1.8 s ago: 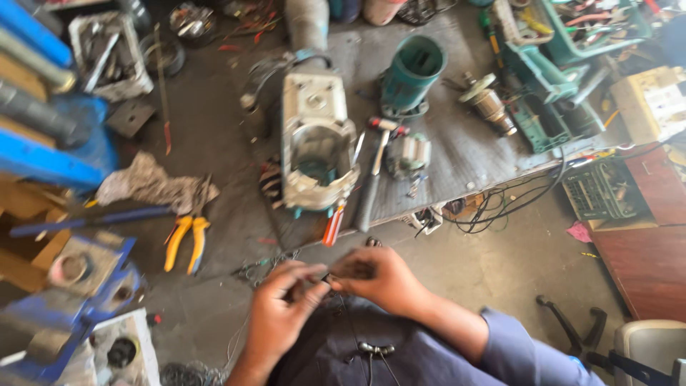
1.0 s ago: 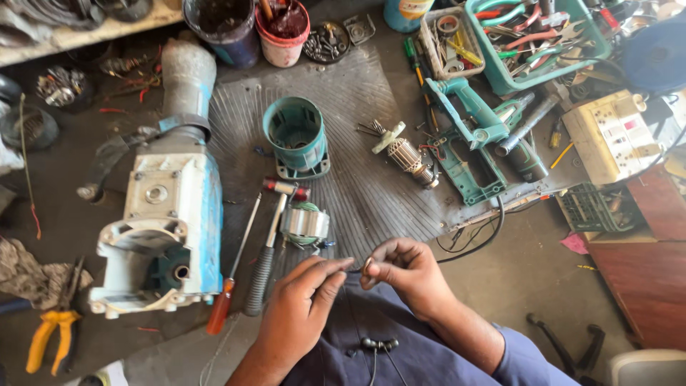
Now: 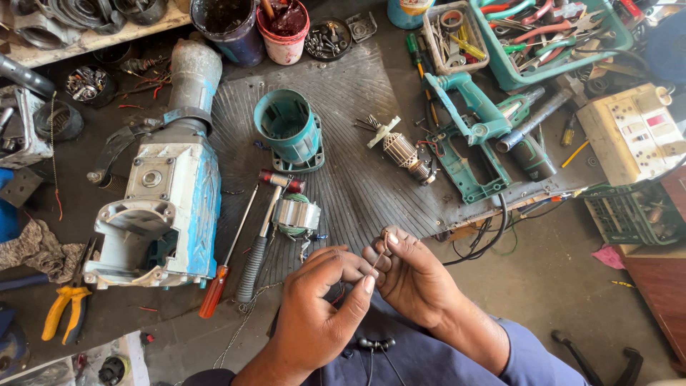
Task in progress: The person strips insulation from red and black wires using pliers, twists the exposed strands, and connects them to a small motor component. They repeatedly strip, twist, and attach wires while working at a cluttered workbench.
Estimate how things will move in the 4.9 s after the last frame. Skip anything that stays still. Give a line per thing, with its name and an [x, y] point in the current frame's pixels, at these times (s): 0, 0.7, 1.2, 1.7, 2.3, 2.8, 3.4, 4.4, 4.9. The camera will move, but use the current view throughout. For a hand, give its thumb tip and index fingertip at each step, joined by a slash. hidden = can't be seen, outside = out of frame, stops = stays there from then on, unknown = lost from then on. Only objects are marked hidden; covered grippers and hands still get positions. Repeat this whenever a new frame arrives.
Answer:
red wire with bare copper end: [375, 263] [387, 255] [390, 261] [388, 263] [388, 268] [374, 272] [361, 283] [364, 291] [362, 291]
left hand: [370, 279]/[360, 282] [382, 271]/[370, 284] [385, 280]/[369, 290] [384, 282]/[369, 293] [384, 285]/[369, 296] [373, 285]/[364, 281] [363, 291]/[354, 284] stops
right hand: [395, 238]/[393, 241] [404, 242]/[402, 240] [405, 252]/[408, 245] [402, 255]/[405, 247] [399, 264]/[404, 255] [391, 271]/[396, 265] [373, 283]/[379, 277] [371, 297]/[393, 300] [370, 299]/[385, 297]

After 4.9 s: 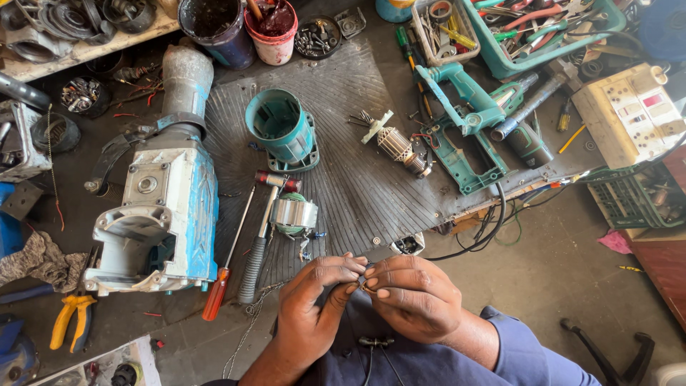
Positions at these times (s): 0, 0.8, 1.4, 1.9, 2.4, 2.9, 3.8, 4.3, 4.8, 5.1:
red wire with bare copper end: [360, 285] [360, 291] [361, 293] [345, 281] [353, 271] [355, 271] [326, 281] [324, 272] [300, 275] [254, 301]
left hand: [358, 282]/[354, 274] [360, 290]/[355, 282] [361, 292]/[354, 284] [359, 276]/[346, 263] [353, 275]/[349, 277] [359, 281]/[348, 262] [346, 281]/[335, 257] [332, 268]/[330, 262] [300, 279]/[299, 274] [263, 298]/[260, 278]
right hand: [368, 293]/[382, 290] [369, 301]/[376, 296] [370, 295]/[375, 291] [374, 266]/[377, 254] [367, 273]/[366, 265] [375, 261]/[375, 251] [358, 263]/[358, 256] [352, 264]/[352, 256] [324, 271]/[324, 264] [294, 286]/[296, 277]

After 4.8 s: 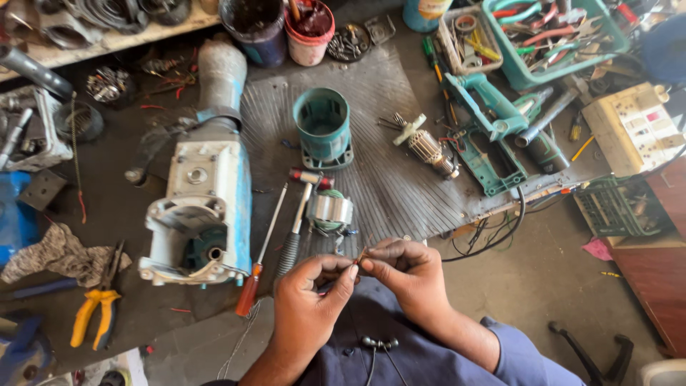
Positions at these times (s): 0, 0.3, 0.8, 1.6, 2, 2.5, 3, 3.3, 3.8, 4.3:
red wire with bare copper end: [349, 268] [307, 292] [310, 306] [308, 329] [308, 331] [314, 327] [333, 299] [349, 270] [379, 262] [392, 256]
left hand: [353, 271]/[350, 266] [323, 288]/[318, 269] [297, 327]/[306, 290] [300, 343]/[301, 327] [298, 346]/[299, 331] [305, 343]/[304, 328] [314, 318]/[323, 305] [344, 277]/[340, 266] [372, 263]/[375, 267] [385, 272]/[389, 253]
right hand: [370, 264]/[370, 258] [342, 279]/[343, 270] [328, 306]/[330, 296] [320, 335]/[321, 315] [318, 338]/[320, 321] [327, 330]/[326, 317] [347, 298]/[344, 294] [354, 275]/[355, 268] [396, 268]/[392, 260] [396, 261]/[392, 256]

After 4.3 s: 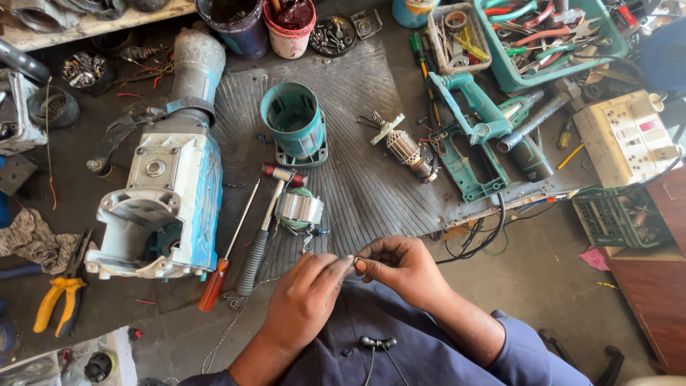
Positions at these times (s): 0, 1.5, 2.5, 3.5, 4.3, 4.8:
red wire with bare copper end: [355, 261] [363, 266] [363, 270] [290, 340] [282, 350] [259, 360]
left hand: [345, 277]/[348, 258] [359, 278]/[352, 261] [359, 278]/[355, 272] [350, 293]/[349, 285] [341, 280]/[339, 277] [325, 288]/[328, 299]
right hand: [361, 266]/[359, 260] [371, 273]/[373, 267] [370, 276]/[373, 267] [361, 289]/[362, 281] [355, 278]/[357, 271] [338, 296]/[334, 284]

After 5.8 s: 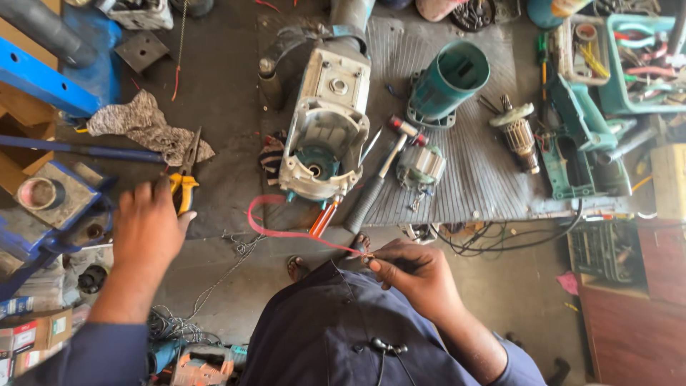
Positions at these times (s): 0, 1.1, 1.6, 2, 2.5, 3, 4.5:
yellow-handled long-nose pliers: [182, 180] [332, 312] [337, 311] [337, 313] [340, 315] [336, 317] [328, 307]
red wire with bare copper end: [284, 234] [294, 280] [304, 292] [309, 277] [310, 272] [320, 260] [320, 261]
left hand: [192, 217]/[163, 177] [350, 325]/[345, 299] [352, 324]/[349, 295] [355, 330]/[351, 306] [361, 331]/[354, 308] [360, 330]/[349, 314] [337, 319]/[337, 289]
right hand: [374, 267]/[370, 260] [376, 297]/[379, 289] [380, 305]/[383, 300] [377, 301]/[388, 299] [380, 303]/[390, 300] [381, 306]/[386, 301] [386, 291]/[393, 288]

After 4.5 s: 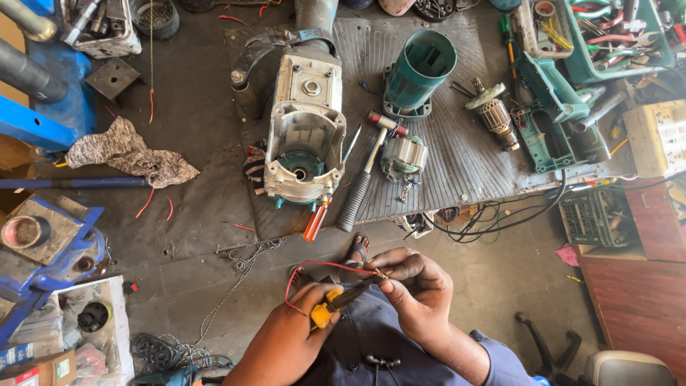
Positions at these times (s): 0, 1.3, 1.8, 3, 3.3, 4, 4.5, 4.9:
yellow-handled long-nose pliers: [327, 308] [337, 321] [339, 323] [209, 279] [182, 197] [185, 189] stops
red wire with bare copper end: [313, 263] [318, 256] [315, 258] [354, 237] [363, 228] [378, 273] [380, 267] [395, 252]
left hand: [338, 318]/[334, 289] [352, 332]/[342, 324] [354, 336]/[350, 327] [229, 287]/[214, 262] [217, 242]/[183, 220] [377, 279]/[371, 272] [379, 271]/[378, 259] [398, 253]/[391, 245]
right hand: [382, 284]/[389, 280] [383, 295]/[392, 292] [387, 298]/[396, 296] [398, 286]/[408, 281] [396, 286]/[407, 279] [384, 285]/[390, 264] [385, 279]/[388, 260] [403, 261]/[395, 243]

